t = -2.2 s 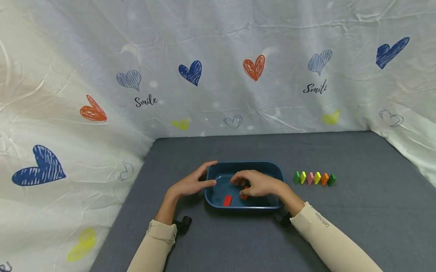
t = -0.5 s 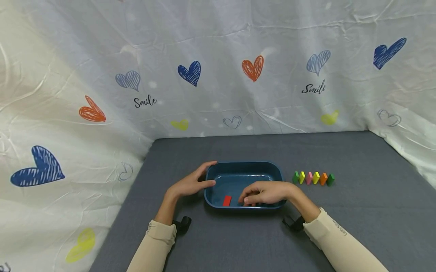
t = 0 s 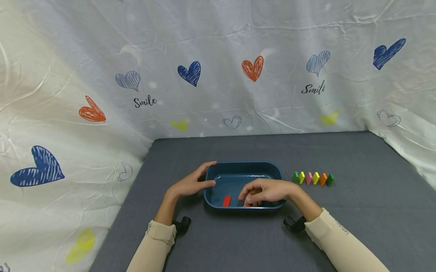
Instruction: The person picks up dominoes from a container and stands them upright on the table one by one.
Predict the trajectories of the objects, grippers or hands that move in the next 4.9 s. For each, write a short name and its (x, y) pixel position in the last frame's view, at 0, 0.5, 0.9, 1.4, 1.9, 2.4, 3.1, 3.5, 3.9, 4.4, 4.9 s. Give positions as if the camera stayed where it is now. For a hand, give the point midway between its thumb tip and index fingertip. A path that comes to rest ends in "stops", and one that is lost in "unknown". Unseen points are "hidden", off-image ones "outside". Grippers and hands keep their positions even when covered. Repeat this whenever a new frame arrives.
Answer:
orange domino: (248, 206) (248, 205) (250, 205) (254, 197) (278, 179) (325, 164) (343, 176) (338, 179) stops
right hand: (242, 200) (245, 201) (246, 204) (252, 198) (276, 180) (323, 161) (341, 173) (336, 177) (335, 178) (336, 177) (333, 166)

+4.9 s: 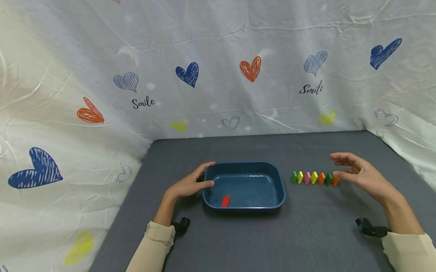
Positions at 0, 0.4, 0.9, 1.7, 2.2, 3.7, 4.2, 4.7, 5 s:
right hand: (331, 165) (307, 161) (275, 164) (236, 184) (223, 194) (226, 197) (225, 197) (227, 196) (224, 205)

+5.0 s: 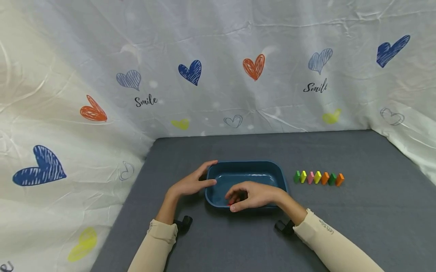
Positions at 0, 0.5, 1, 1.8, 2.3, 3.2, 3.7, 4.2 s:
red domino: (233, 204) (234, 204) (234, 204) (235, 203) (249, 189) (351, 164) (348, 179) (349, 179)
right hand: (226, 204) (229, 207) (232, 201) (233, 204) (247, 190) (348, 164) (345, 178) (346, 178)

